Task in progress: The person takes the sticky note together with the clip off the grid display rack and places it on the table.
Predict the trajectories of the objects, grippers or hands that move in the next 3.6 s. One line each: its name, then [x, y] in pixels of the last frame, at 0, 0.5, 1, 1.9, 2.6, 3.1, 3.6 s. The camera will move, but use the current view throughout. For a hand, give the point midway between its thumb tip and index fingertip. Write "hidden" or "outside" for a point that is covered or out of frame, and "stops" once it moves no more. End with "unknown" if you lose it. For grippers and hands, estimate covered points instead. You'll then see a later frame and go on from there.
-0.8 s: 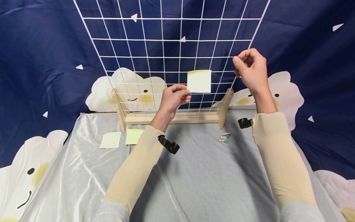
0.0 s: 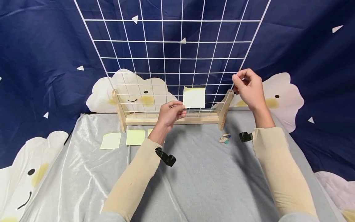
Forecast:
pale yellow sticky note: [194, 97] [190, 106] [187, 114] [184, 125] [182, 131] stops
small wooden clip: [234, 88] [233, 101] [230, 112] [229, 122] [225, 130] [224, 131] [225, 133]
left hand: [189, 106] [185, 114] [183, 120] [180, 130] [180, 135] [178, 137] [177, 137]
right hand: [238, 78] [236, 94] [233, 106] [231, 118] [228, 125] stops

